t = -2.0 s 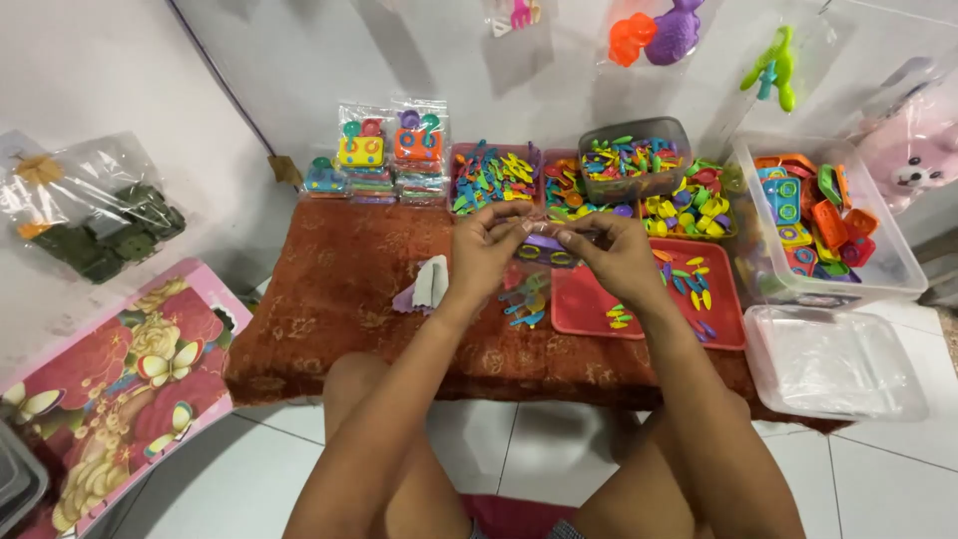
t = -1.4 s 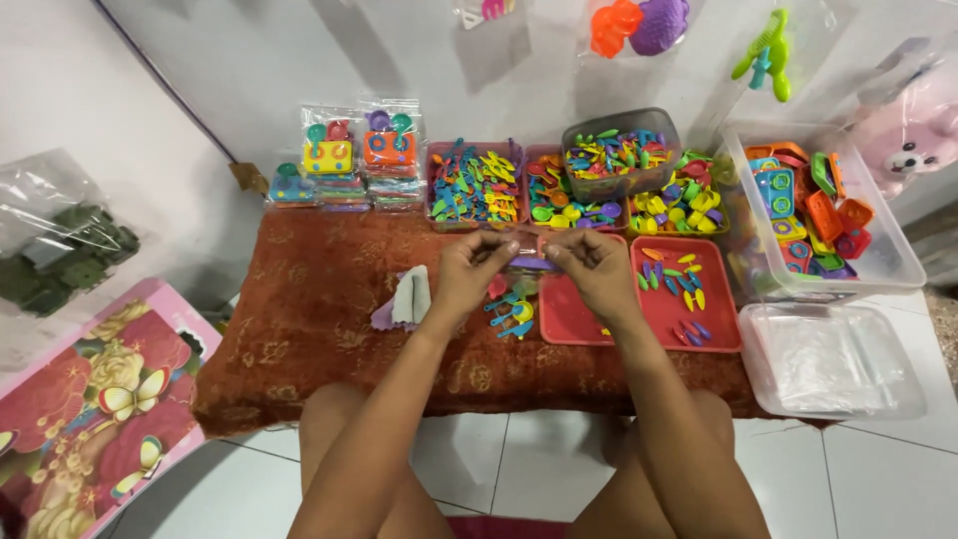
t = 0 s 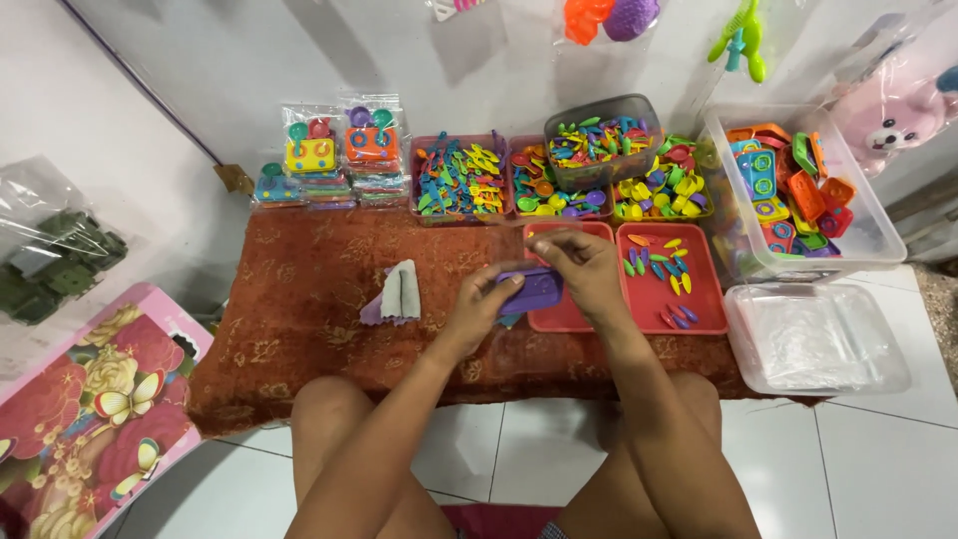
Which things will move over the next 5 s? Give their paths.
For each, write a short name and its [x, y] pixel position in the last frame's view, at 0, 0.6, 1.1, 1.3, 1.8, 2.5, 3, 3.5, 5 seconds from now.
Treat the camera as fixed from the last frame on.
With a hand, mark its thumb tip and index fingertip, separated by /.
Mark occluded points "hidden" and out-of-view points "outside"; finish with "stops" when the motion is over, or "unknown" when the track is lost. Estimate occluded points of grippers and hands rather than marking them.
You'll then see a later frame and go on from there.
clear plastic bag: [528, 296] [516, 271] [521, 283] [527, 274] [453, 243] [451, 232] [461, 239] [458, 240] [537, 272]
purple toy stove: [528, 290] [516, 291] [517, 322] [520, 334] [458, 285] [456, 286] [471, 300] [466, 299] [508, 338]
green toy vegetable pair: hidden hidden hidden hidden hidden hidden hidden [500, 288] [563, 205]
left hand: [526, 278]/[530, 260] [508, 276]/[506, 258] [530, 295]/[524, 273] [526, 297]/[526, 288] [440, 247]/[446, 238] [451, 245]/[456, 240] [458, 258]/[464, 251] [451, 257]/[455, 249] [519, 278]/[527, 274]
right hand: [538, 247]/[537, 243] [529, 262]/[528, 260] [549, 255]/[545, 261] [566, 252]/[563, 224] [528, 278]/[526, 269] [495, 300]/[500, 291] [510, 293]/[504, 282] [497, 295]/[500, 285] [562, 207]/[574, 188]

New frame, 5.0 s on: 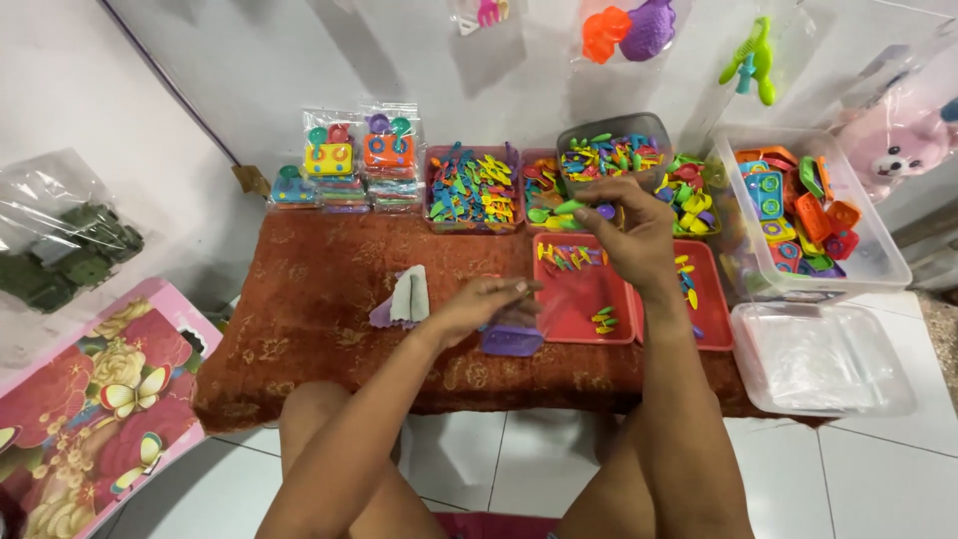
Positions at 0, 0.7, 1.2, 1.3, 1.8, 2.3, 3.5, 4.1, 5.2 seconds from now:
clear plastic bag: [542, 277] [547, 284] [542, 283] [541, 282] [535, 289] [538, 290] [530, 268] [551, 259] [548, 242]
purple toy stove: [510, 341] [508, 338] [517, 338] [515, 340] [513, 339] [514, 338] [520, 313] [524, 317] [527, 308]
green toy vegetable pair: [570, 213] [573, 241] [551, 258] [555, 252] [543, 270] [543, 275] [530, 248] [553, 247] [530, 275]
left hand: [524, 283]/[531, 280] [529, 297]/[540, 293] [534, 293]/[544, 282] [531, 297]/[544, 288] [539, 295]/[547, 282] [539, 291]/[545, 275] [534, 298]/[529, 267] [528, 316]/[533, 303] [525, 297]/[528, 290]
right hand: [569, 215]/[581, 197] [579, 235]/[578, 223] [558, 251]/[554, 239] [563, 246]/[563, 233] [547, 267]/[542, 255] [543, 267]/[536, 258] [549, 239]/[539, 231] [563, 230]/[557, 211] [547, 248]/[541, 229]

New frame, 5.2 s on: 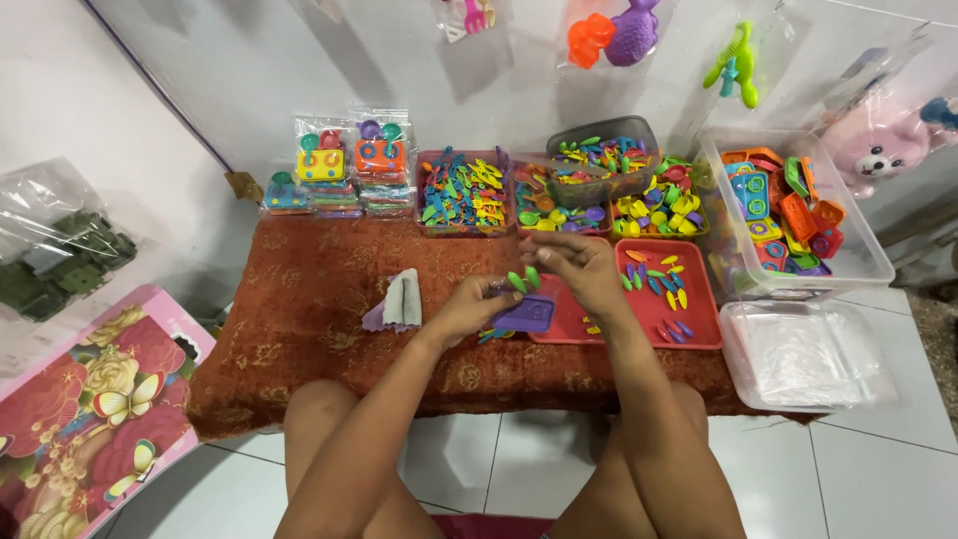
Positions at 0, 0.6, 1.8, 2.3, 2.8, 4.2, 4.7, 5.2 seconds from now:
clear plastic bag: [542, 247] [538, 237] [536, 240] [534, 230] [534, 227] [533, 227] [536, 225] [530, 236]
purple toy stove: [522, 313] [522, 300] [520, 295] [521, 292] [518, 292] [519, 290] [522, 289] [524, 281]
left hand: [519, 302]/[522, 295] [515, 294]/[516, 289] [510, 282]/[521, 273] [512, 277]/[514, 269] [499, 278]/[510, 265] [509, 269]/[517, 262] [521, 294]/[518, 262] [524, 296]/[518, 258]
right hand: [540, 253]/[534, 234] [534, 268]/[536, 254] [520, 274]/[528, 249] [527, 251]/[533, 250] [523, 258]/[528, 245] [527, 252]/[528, 240] [536, 250]/[539, 235] [544, 245]/[543, 234]

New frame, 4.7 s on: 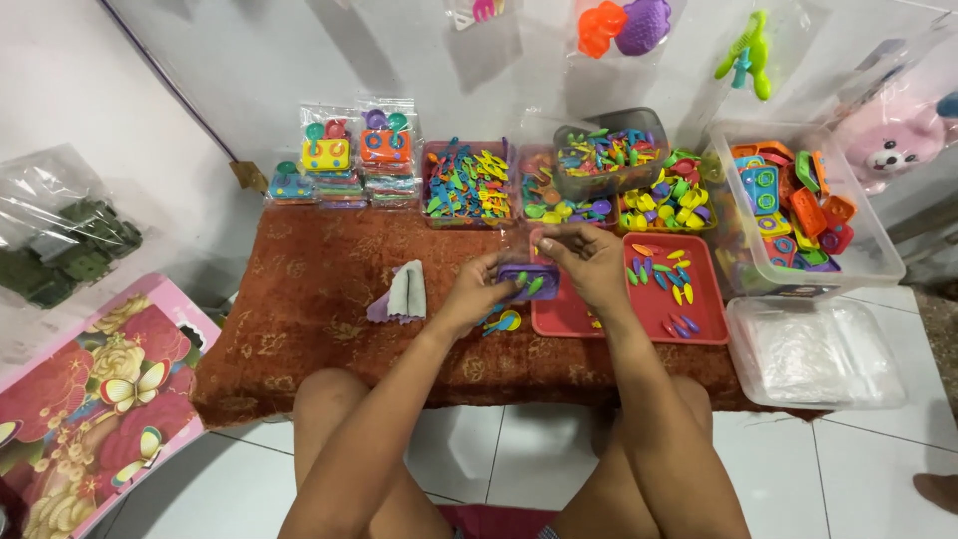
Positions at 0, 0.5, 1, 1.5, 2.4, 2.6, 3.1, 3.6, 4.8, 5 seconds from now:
clear plastic bag: [542, 217] [536, 229] [475, 228] [464, 227] [467, 229] [467, 230] [474, 231] [479, 236] [527, 275] [526, 278]
purple toy stove: [527, 281] [529, 273] [478, 279] [467, 279] [467, 287] [468, 288] [472, 294] [478, 299] [493, 328] [496, 328]
green toy vegetable pair: [528, 283] [531, 279] [479, 281] [468, 280] [469, 288] [469, 291] [475, 295] [479, 301] [492, 332] [494, 332]
green toy vegetable pair: hidden hidden [518, 281] [518, 281] hidden hidden [529, 251] [546, 229] [558, 225] [550, 239]
left hand: [526, 287]/[523, 255] [529, 288]/[523, 250] [478, 232]/[489, 221] [443, 226]/[461, 215] [453, 229]/[469, 222] [456, 230]/[469, 223] [463, 233]/[480, 227] [472, 238]/[488, 234] [518, 281]/[530, 280] [520, 284]/[531, 282]
right hand: [541, 243]/[545, 227] [550, 237]/[549, 226] [575, 235]/[577, 221] [528, 263]/[523, 257] [515, 295]/[508, 284] [510, 287]/[506, 280] [532, 247]/[534, 238] [552, 229]/[558, 207] [570, 235]/[569, 218] [562, 246]/[558, 228]

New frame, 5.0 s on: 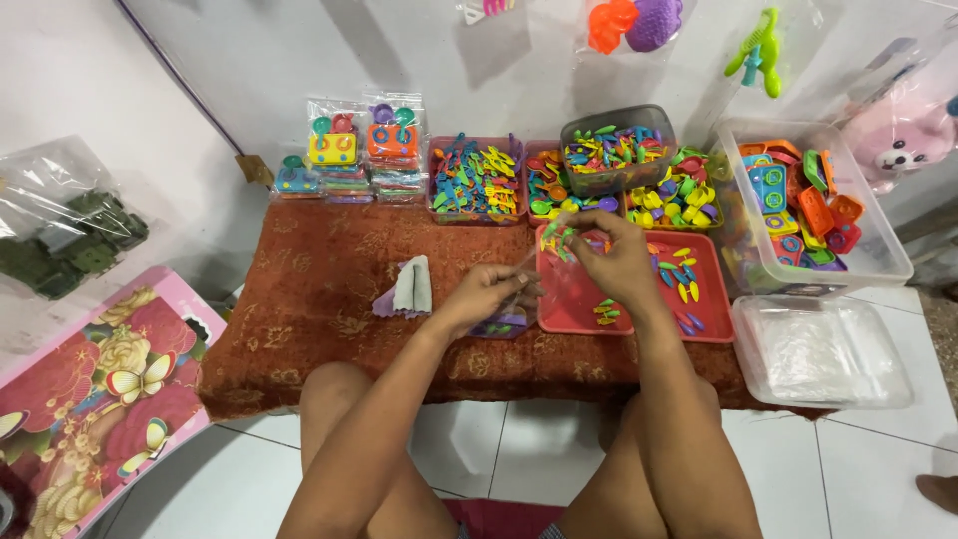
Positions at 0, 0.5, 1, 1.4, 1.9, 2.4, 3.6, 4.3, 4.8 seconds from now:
clear plastic bag: [531, 274] [535, 270] [528, 267] [527, 259] [546, 232] [558, 239] [550, 237] [530, 227] [520, 213]
purple toy stove: [500, 323] [503, 324] [508, 322] [517, 321] [520, 287] [532, 294] [535, 297] [531, 289] [524, 282]
green toy vegetable pair: [498, 328] [502, 330] [506, 327] [519, 325] [525, 295] [532, 297] [535, 300] [535, 292] [530, 285]
green toy vegetable pair: [558, 235] [575, 214] [552, 246] [534, 251] [550, 232] [560, 226] [547, 249] [543, 247] [533, 244]
left hand: [526, 280]/[536, 278] [526, 278]/[538, 272] [527, 276]/[536, 265] [516, 261]/[527, 249] [522, 296]/[529, 263] [512, 302]/[529, 279] [529, 281]/[536, 276] [521, 280]/[527, 258] [516, 287]/[521, 252]
right hand: [568, 243]/[565, 224] [584, 222]/[586, 203] [555, 235]/[548, 236] [553, 236]/[593, 178] [564, 226]/[562, 219] [574, 217]/[571, 208] [561, 222]/[565, 199] [539, 252]/[543, 243] [544, 245]/[547, 230]

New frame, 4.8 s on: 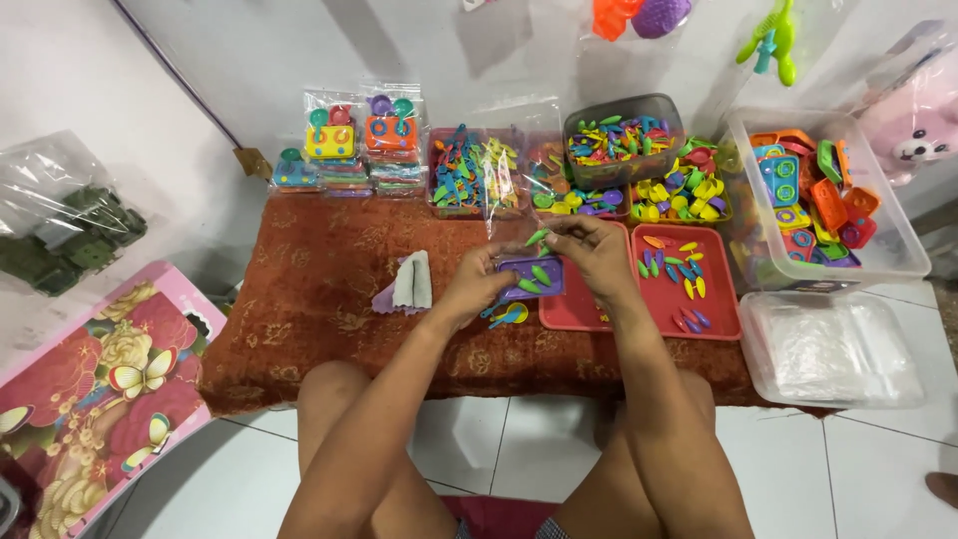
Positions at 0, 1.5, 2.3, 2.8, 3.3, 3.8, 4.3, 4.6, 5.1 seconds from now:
clear plastic bag: [524, 207] [515, 228] [517, 233] [523, 243] [527, 253] [530, 253] [533, 253] [538, 255] [544, 249]
green toy vegetable pair: [537, 240] [534, 243] [527, 244] [523, 252] [525, 260] [524, 269] [533, 278] stops
left hand: [520, 283]/[525, 246] [512, 270]/[521, 244] [512, 269]/[517, 244] [513, 271]/[523, 248] [502, 243]/[530, 250] [511, 234]/[534, 248] [535, 287]/[532, 253] [536, 294]/[531, 254] [537, 297]/[531, 252]
right hand: [549, 240]/[552, 224] [543, 246]/[547, 250] [536, 243]/[542, 246] [531, 254]/[537, 245] [533, 256]/[538, 248] [532, 251]/[536, 247] [542, 234]/[541, 227] [556, 228]/[551, 223] [562, 222]/[557, 211]

